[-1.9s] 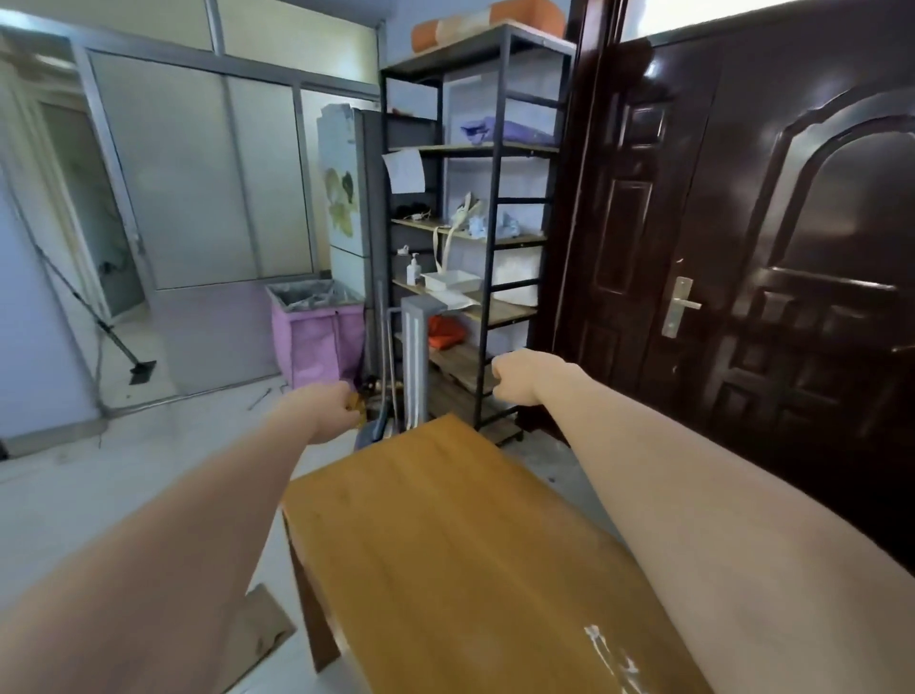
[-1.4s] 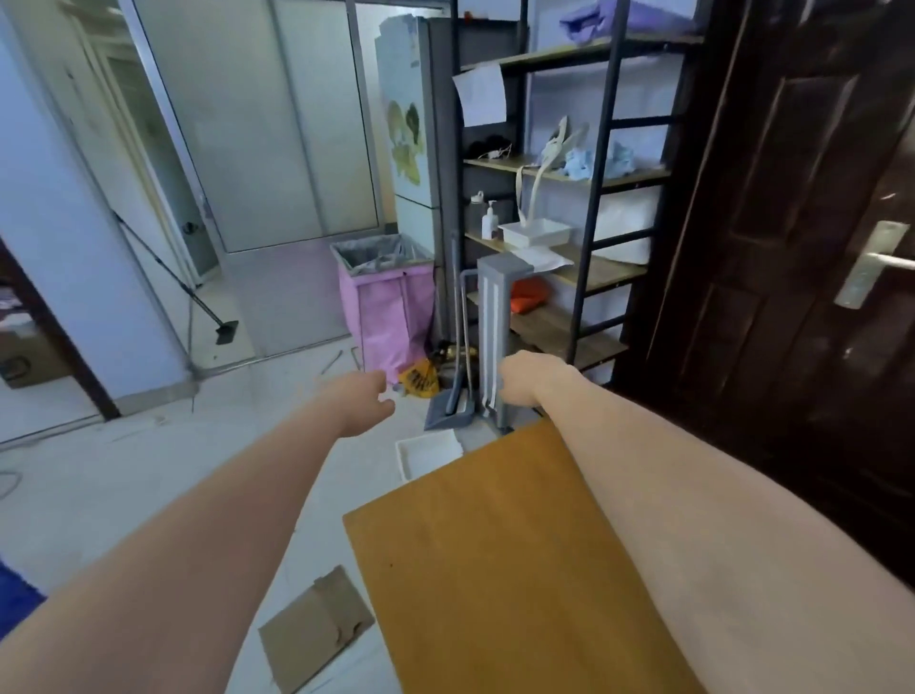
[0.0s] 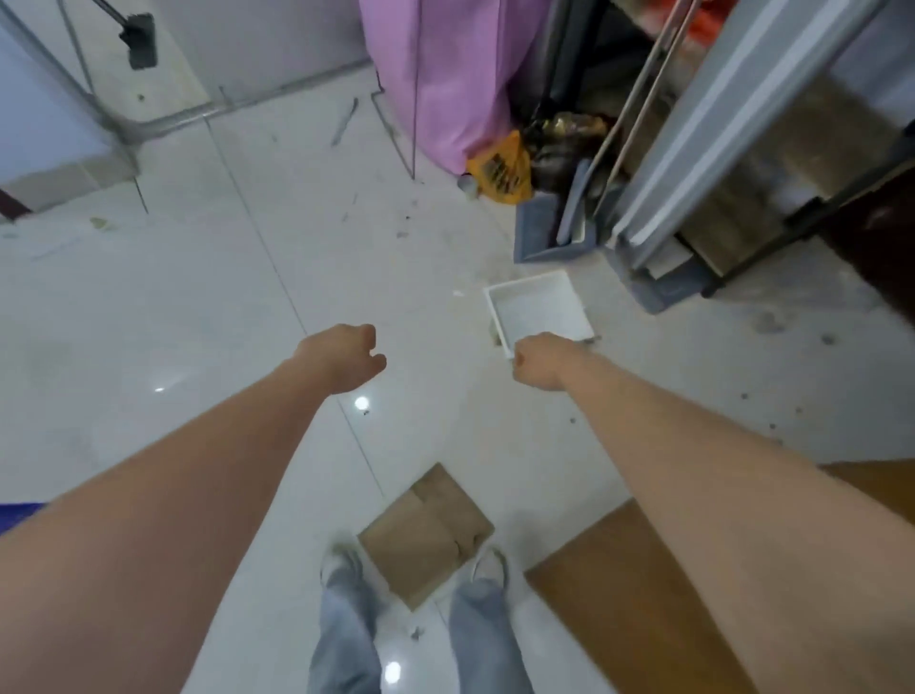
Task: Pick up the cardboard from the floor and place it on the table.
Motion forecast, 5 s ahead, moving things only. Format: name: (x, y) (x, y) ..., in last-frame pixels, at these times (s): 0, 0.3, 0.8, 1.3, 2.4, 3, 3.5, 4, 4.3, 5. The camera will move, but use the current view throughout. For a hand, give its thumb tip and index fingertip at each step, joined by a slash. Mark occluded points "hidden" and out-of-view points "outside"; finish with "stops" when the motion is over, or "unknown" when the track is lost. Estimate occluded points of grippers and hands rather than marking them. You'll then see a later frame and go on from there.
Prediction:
brown cardboard box: (426, 535) (426, 535) (426, 535) (420, 523) (418, 391) hidden hidden hidden hidden hidden
left hand: (380, 353)/(368, 341) (378, 434)/(370, 430) (382, 506)/(372, 507) (382, 530)/(355, 552) (343, 343)/(341, 346) unknown
right hand: (514, 370)/(523, 375) (480, 450)/(485, 456) (466, 502)/(468, 500) (451, 511)/(468, 490) (481, 374)/(502, 379) unknown

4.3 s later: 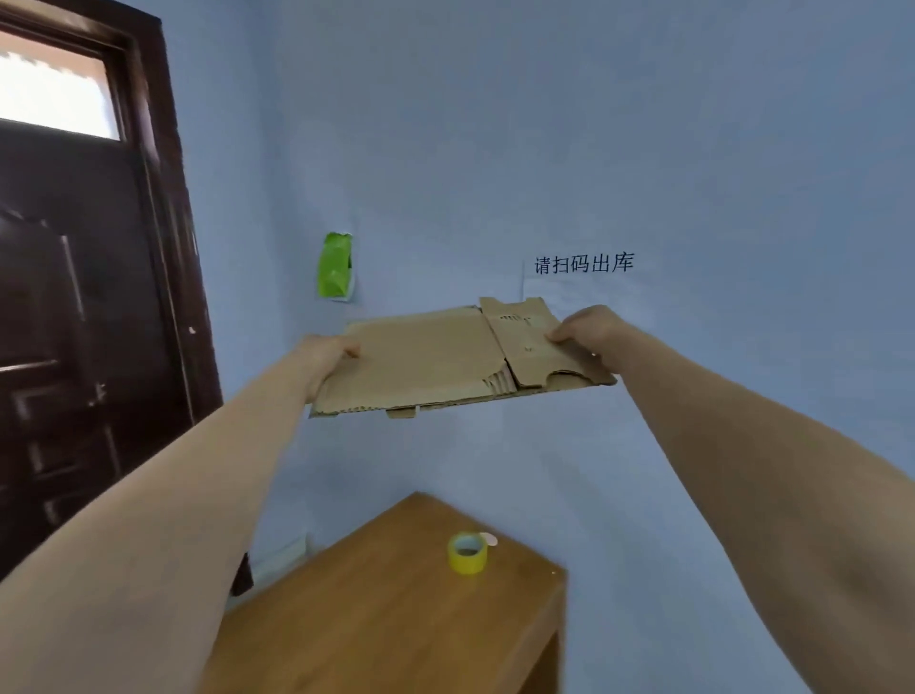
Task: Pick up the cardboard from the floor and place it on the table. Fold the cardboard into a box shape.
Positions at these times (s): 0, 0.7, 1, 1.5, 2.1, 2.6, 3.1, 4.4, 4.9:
brown cardboard box: (457, 358) (454, 352) (403, 359) (371, 405) (380, 521) (381, 547) (387, 542) (392, 537) (391, 534)
left hand: (358, 356)/(346, 358) (401, 351)/(378, 356) (355, 359)/(340, 363) (326, 419)/(305, 411) (351, 560)/(333, 552) (347, 599)/(339, 578) (326, 555)/(328, 558) (342, 539)/(327, 535) (341, 541)/(330, 541)
right hand: (541, 338)/(553, 338) (500, 335)/(500, 335) (445, 346)/(444, 347) (403, 395)/(399, 391) (416, 505)/(401, 497) (412, 526)/(399, 527) (414, 503)/(406, 502) (408, 516)/(401, 498) (410, 516)/(400, 502)

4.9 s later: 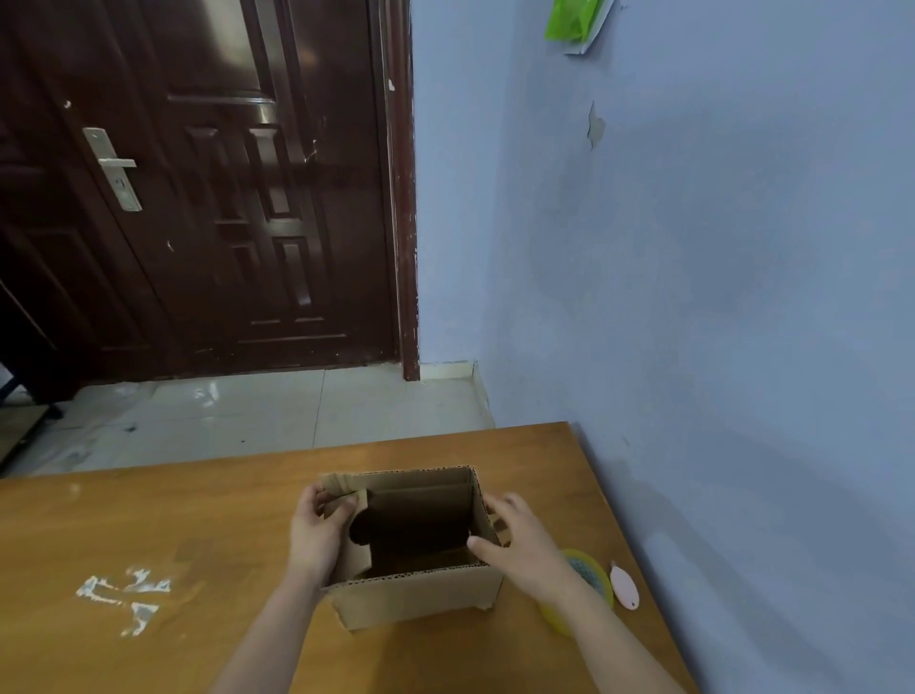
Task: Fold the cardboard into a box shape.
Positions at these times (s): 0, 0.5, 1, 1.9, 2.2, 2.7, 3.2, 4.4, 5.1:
brown cardboard box: (415, 550) (412, 547) (407, 553) (399, 571) (398, 579) (396, 581) (399, 588) (409, 590) (420, 590)
left hand: (352, 498)/(343, 485) (395, 502)/(393, 474) (342, 491)/(324, 451) (376, 541)/(376, 522) (370, 548)/(367, 565) (337, 532)/(313, 535) (344, 551)/(320, 525) (363, 561)/(370, 530) (357, 563)/(367, 526)
right hand: (465, 536)/(474, 486) (465, 537)/(475, 482) (457, 525)/(463, 501) (485, 487)/(477, 496) (472, 495)/(459, 501) (453, 505)/(455, 509) (457, 536)/(466, 531) (486, 543)/(488, 534) (534, 591)/(550, 600)

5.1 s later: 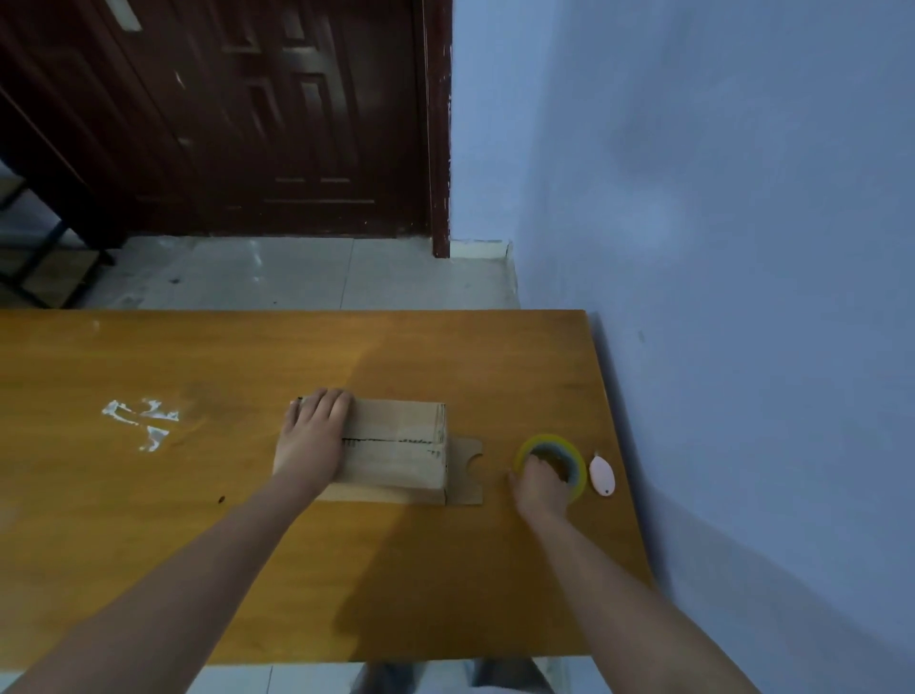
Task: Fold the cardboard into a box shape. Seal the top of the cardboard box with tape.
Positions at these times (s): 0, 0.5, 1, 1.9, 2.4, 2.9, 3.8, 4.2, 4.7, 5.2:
brown cardboard box: (383, 451) (379, 449) (345, 458) (339, 467) (338, 462) (344, 450) (361, 447) (359, 448) (359, 448) (345, 451)
yellow roll of clear tape: (550, 469) (536, 438) (492, 414) (395, 437) (457, 424) (449, 426) (440, 414) (437, 416) (472, 417) (446, 425)
left hand: (329, 419)/(343, 387) (340, 400)/(352, 378) (480, 366)/(477, 362) (345, 405)/(349, 411) (325, 407)/(322, 413) (327, 414)/(329, 424) (321, 415)/(326, 413) (328, 419)/(331, 416) (315, 418)/(319, 418) (286, 413)/(275, 421)
right hand: (508, 466)/(523, 476) (531, 437)/(527, 448) (492, 415)/(481, 410) (373, 404)/(391, 417) (411, 407)/(457, 412) (438, 395)/(457, 410) (433, 391)/(431, 381) (419, 383)/(458, 399) (429, 386)/(455, 391) (427, 396)/(444, 409)

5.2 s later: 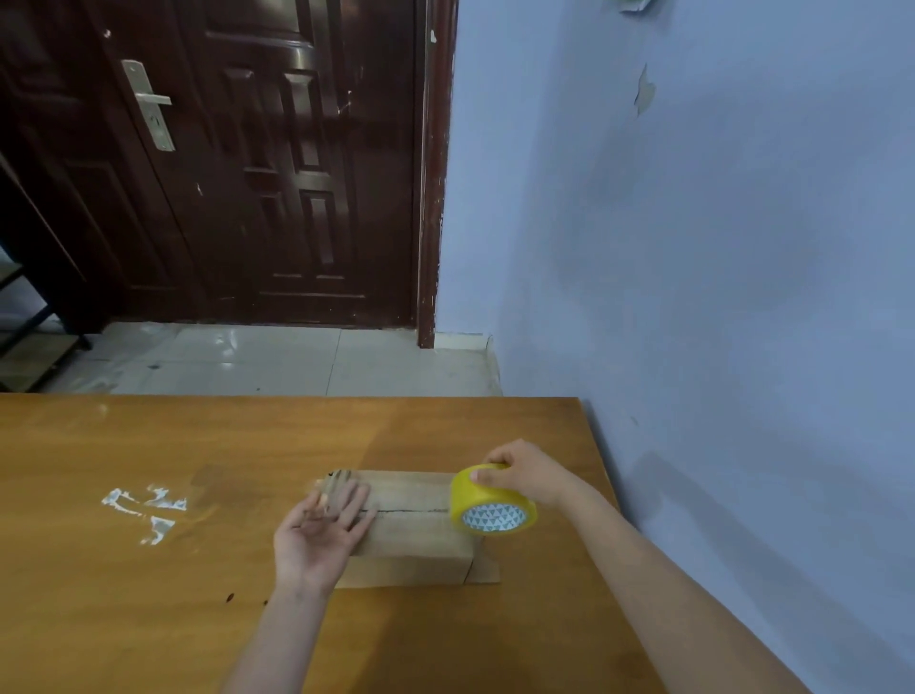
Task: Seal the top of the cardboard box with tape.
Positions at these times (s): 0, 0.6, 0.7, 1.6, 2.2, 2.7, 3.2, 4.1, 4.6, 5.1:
yellow roll of clear tape: (492, 501) (492, 502) (493, 502) (513, 509) (503, 504) (511, 507) (521, 505) (511, 512) (505, 516) (504, 521)
left hand: (330, 493)/(328, 500) (326, 501)/(319, 495) (326, 500)/(319, 495) (318, 500)/(320, 498) (300, 504)/(293, 505) (304, 508)/(301, 506) (307, 509)/(304, 509) (297, 506)/(293, 505) (298, 503)/(292, 507) (285, 488)/(290, 508)
right hand: (468, 474)/(483, 487) (476, 472)/(510, 489) (478, 473)/(516, 488) (467, 485)/(512, 490) (480, 469)/(508, 487) (472, 473)/(500, 490) (480, 471)/(512, 482) (474, 479)/(502, 495) (470, 486)/(496, 500) (469, 487)/(491, 498)

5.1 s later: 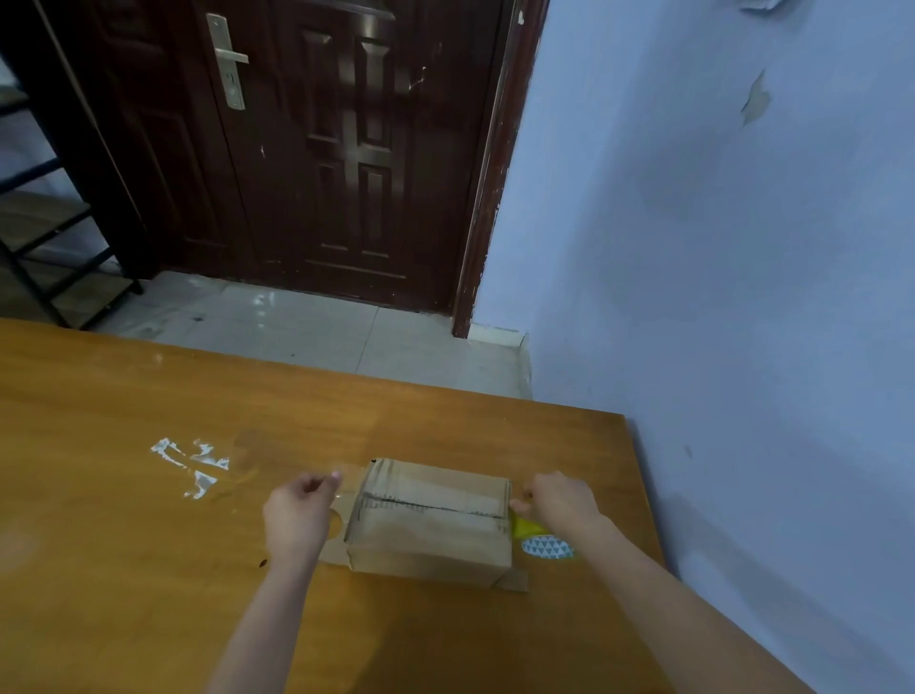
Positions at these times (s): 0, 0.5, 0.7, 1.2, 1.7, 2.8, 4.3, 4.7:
brown cardboard box: (430, 522) (430, 521) (431, 521) (417, 528) (404, 521) (428, 513) (442, 519) (443, 520)
yellow roll of clear tape: (546, 537) (548, 538) (547, 538) (533, 552) (502, 576) (507, 618) (541, 648) (547, 647)
left hand: (334, 468)/(337, 489) (349, 497)/(350, 507) (357, 501)/(353, 509) (326, 483)/(329, 489) (362, 448)/(351, 447) (473, 523)/(472, 486) (540, 614)/(466, 519) (541, 619)/(463, 521)
right hand: (513, 495)/(535, 510) (511, 495)/(528, 508) (511, 495)/(525, 502) (499, 507)/(515, 524) (501, 554)/(498, 558) (499, 587)/(496, 602) (546, 589)/(546, 643) (632, 583)/(664, 580)

